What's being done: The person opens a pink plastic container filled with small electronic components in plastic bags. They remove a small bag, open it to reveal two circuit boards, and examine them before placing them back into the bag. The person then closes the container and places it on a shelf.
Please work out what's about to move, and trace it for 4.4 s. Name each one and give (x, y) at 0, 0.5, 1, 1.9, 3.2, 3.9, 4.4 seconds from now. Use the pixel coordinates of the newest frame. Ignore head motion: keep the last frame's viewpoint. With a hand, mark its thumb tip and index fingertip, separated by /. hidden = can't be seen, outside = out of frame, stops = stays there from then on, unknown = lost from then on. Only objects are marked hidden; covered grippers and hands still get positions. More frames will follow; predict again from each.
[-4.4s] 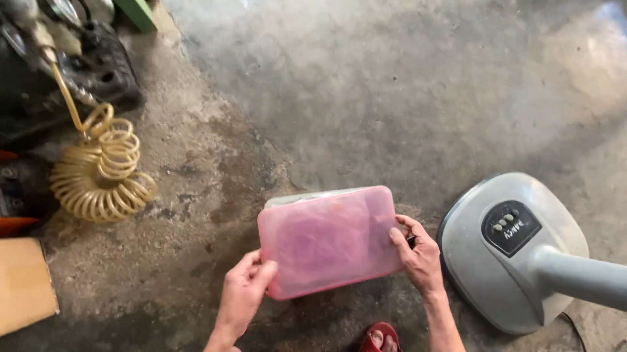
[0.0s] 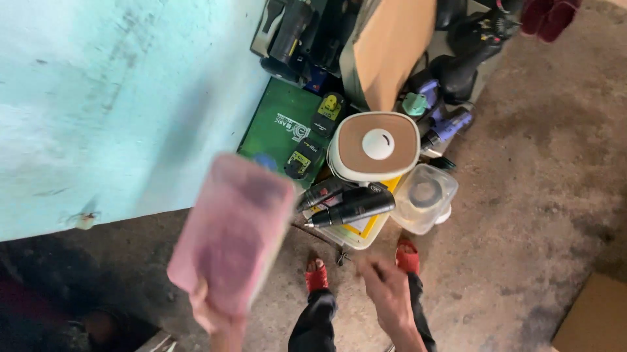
pink-lidded plastic container: (233, 233) (266, 134) (265, 132) (292, 123) (283, 129) stops
clear plastic container with tape roll: (424, 198) (424, 198) (424, 198) (424, 198) (420, 203) (283, 101) hidden
left hand: (203, 291)/(205, 269) (247, 159)/(244, 152) (253, 159)/(241, 162) (298, 135)/(290, 134) (266, 220)/(274, 194) (233, 142)/(230, 136) (364, 290)/(353, 275)

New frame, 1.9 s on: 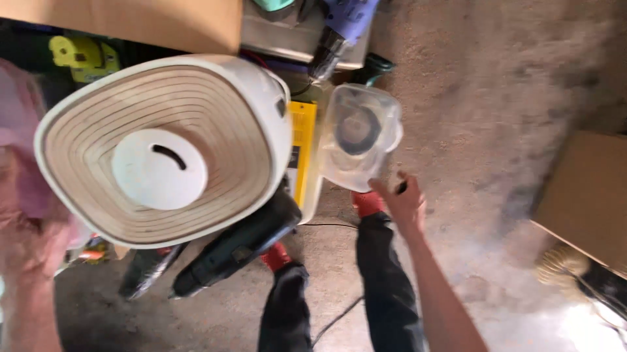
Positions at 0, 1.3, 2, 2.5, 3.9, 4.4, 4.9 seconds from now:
pink-lidded plastic container: (22, 137) outside stops
clear plastic container with tape roll: (358, 137) outside outside hidden hidden hidden hidden
cardboard box with teal tool and white cylinder: hidden (366, 126) (366, 126) (366, 126) hidden outside outside
left hand: (37, 167)/(36, 159) outside outside (320, 278)/(302, 263) unknown
right hand: (374, 184)/(394, 178) outside (72, 341)/(102, 337) (427, 154)/(423, 161) unknown

